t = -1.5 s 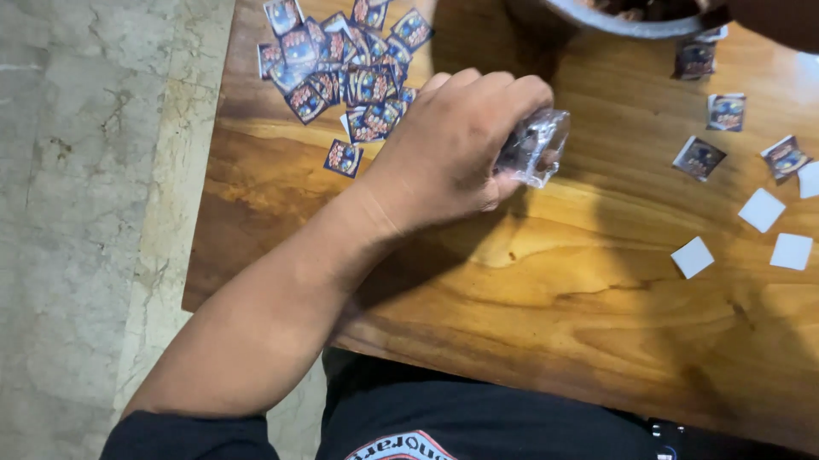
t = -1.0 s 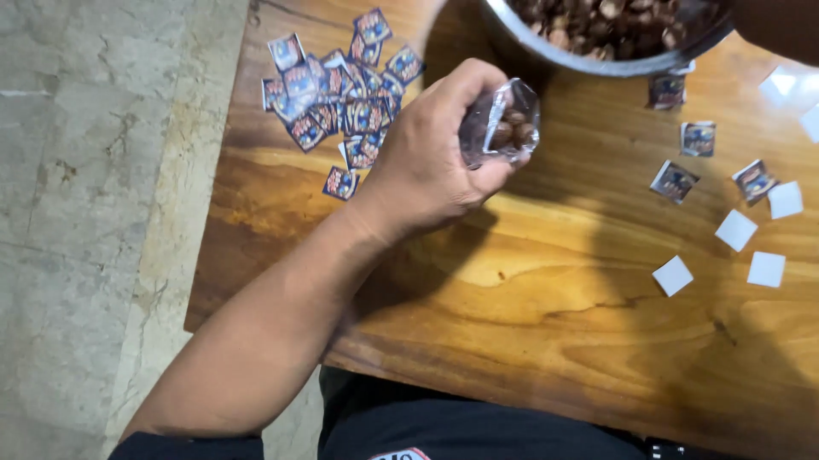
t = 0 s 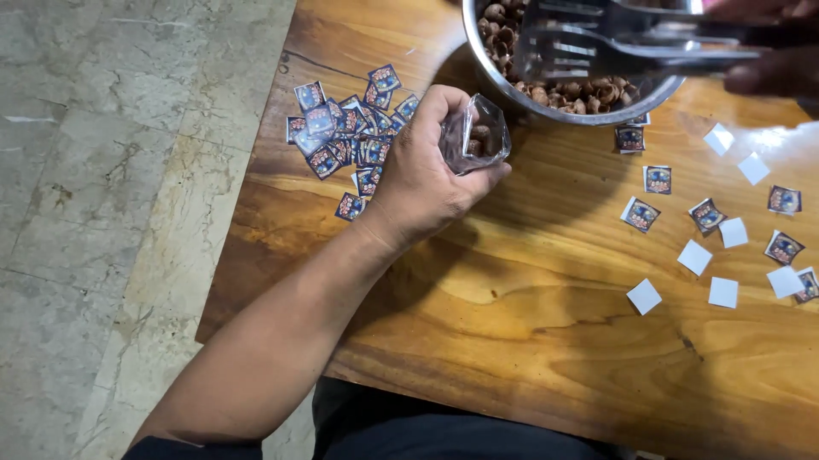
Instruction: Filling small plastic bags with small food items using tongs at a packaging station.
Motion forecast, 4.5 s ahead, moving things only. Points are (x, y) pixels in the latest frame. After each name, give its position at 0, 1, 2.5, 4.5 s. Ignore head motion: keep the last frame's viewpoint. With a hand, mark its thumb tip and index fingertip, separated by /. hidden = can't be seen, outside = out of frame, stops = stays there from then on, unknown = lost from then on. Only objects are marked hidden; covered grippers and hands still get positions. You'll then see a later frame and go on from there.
small clear plastic bag of chocolate cereal: (476, 135) (495, 164) (505, 181) (504, 170)
metal tongs: (653, 41) (669, 120) (641, 55) hidden
left hand: (505, 171)/(470, 125) (527, 207)/(508, 141) (518, 215)/(510, 165) (530, 213)/(517, 154)
right hand: (730, 83)/(742, 18) (714, 137)/(691, 68) (666, 75)/(666, 34) unknown

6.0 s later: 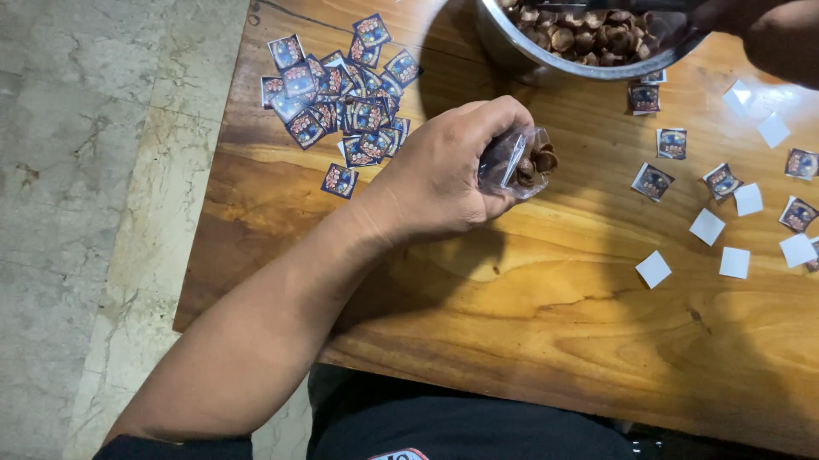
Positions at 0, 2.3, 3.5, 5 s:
small clear plastic bag of chocolate cereal: (517, 162) (522, 147) (532, 169) (590, 267)
metal tongs: (665, 13) hidden outside outside
left hand: (515, 194)/(521, 149) (542, 192)/(532, 126) (557, 210)/(542, 144) (590, 270)/(598, 225)

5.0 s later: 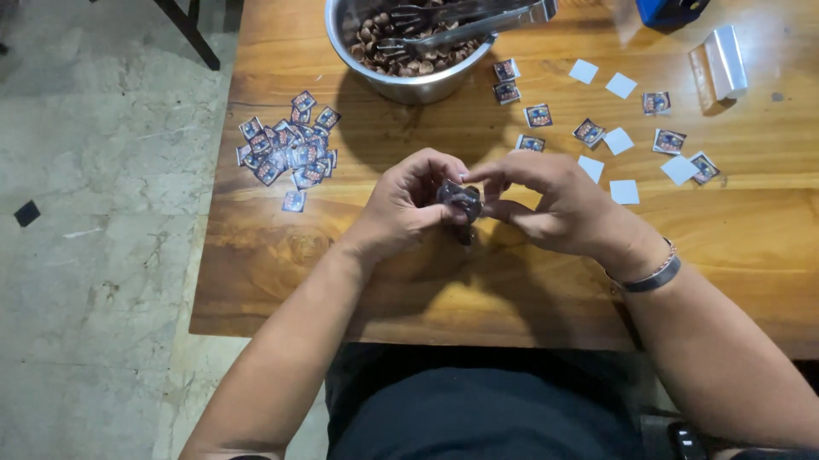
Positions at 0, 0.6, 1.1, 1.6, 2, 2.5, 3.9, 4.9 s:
small clear plastic bag of chocolate cereal: (462, 208) (462, 203) (462, 199) (479, 183) (476, 186) (474, 207) (465, 212) (451, 217)
left hand: (474, 216)/(465, 179) (478, 225)/(476, 174) (476, 217)/(481, 177) (471, 195)/(469, 149) (464, 185)/(463, 164) (463, 195)/(465, 181) (470, 223)/(479, 190) (458, 218)/(466, 194)
right hand: (481, 204)/(469, 190) (484, 195)/(477, 202) (485, 191)/(474, 194) (510, 157)/(490, 159) (501, 166)/(493, 146) (493, 184)/(488, 189) (489, 194)/(477, 200) (465, 219)/(468, 203)

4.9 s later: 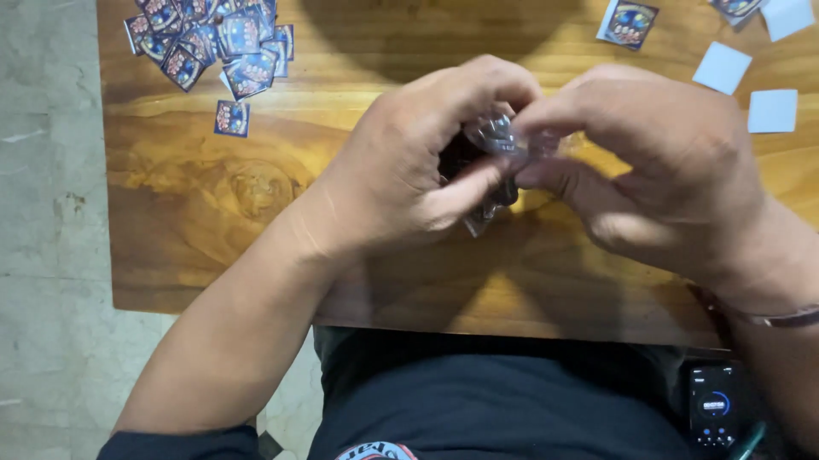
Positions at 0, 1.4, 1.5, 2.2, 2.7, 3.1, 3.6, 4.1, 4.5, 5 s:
small clear plastic bag of chocolate cereal: (493, 160) (542, 127) (541, 134) (513, 160) (507, 173) (495, 167) (493, 216) (514, 181) (510, 145) (510, 126)
left hand: (505, 162)/(529, 122) (530, 144)/(496, 131) (531, 150)/(498, 131) (467, 98)/(442, 15) (500, 103)/(480, 94) (471, 66)/(444, 77) (480, 160)/(466, 168) (493, 134)/(462, 98) (460, 46)/(447, 73) (447, 48)/(424, 30)
right hand: (514, 162)/(525, 135) (530, 134)/(527, 96) (534, 127)/(530, 108) (500, 184)/(499, 182) (497, 198)/(493, 193) (494, 205)/(486, 200) (495, 235)/(541, 225) (511, 169)/(513, 175) (521, 155)/(506, 151) (535, 159)/(508, 145)

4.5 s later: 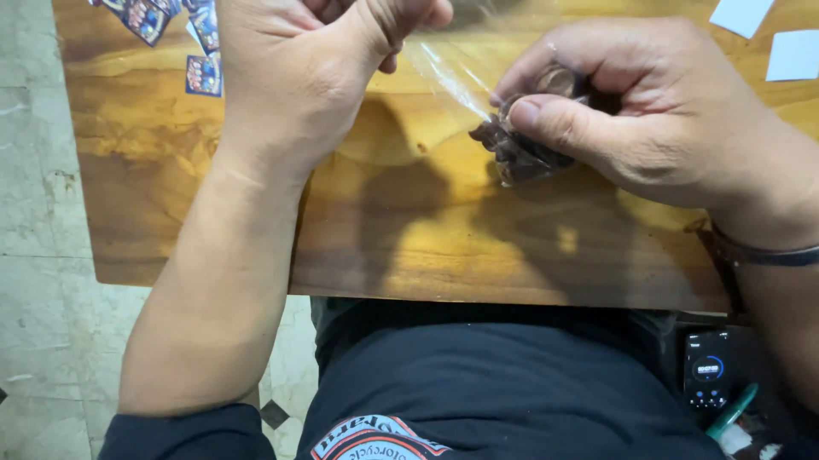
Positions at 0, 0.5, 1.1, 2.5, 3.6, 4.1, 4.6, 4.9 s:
small clear plastic bag of chocolate cereal: (502, 100) (502, 78) (503, 66) (484, 119) (464, 120) (466, 122) (472, 129) (470, 137)
left hand: outside/(430, 17) outside outside (396, 55)/(390, 36) (386, 52)/(368, 39) (392, 40)/(377, 31) (395, 60)/(386, 48) (394, 76)/(392, 70)
right hand: (514, 111)/(498, 108) (529, 116)/(500, 101) (542, 105)/(509, 101) (532, 154)/(493, 145) (521, 164)/(488, 149) (519, 168)/(487, 146) (511, 169)/(475, 148) (512, 168)/(510, 163)

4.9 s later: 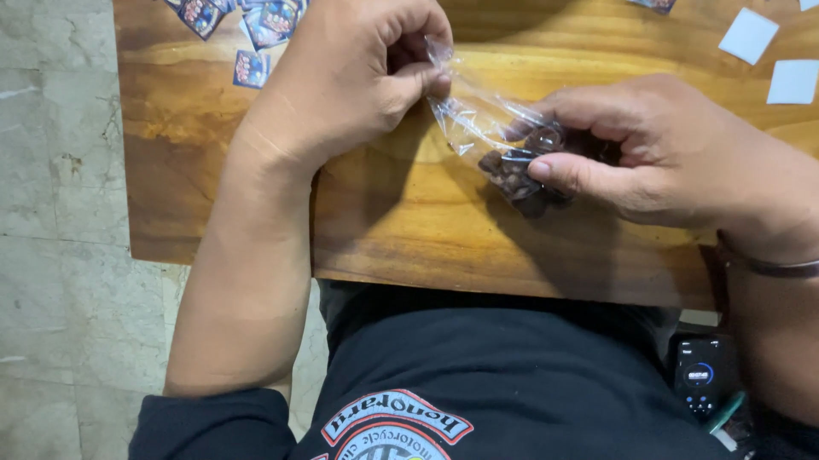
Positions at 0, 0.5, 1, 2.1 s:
small clear plastic bag of chocolate cereal: (499, 138) (502, 137) (518, 129) (535, 88)
left hand: (431, 78)/(433, 73) (444, 65)/(423, 75) (453, 37)/(398, 54) (466, 3)/outside
right hand: (537, 169)/(533, 163) (539, 160)/(553, 168) (542, 162)/(506, 141) (541, 57)/(530, 19)

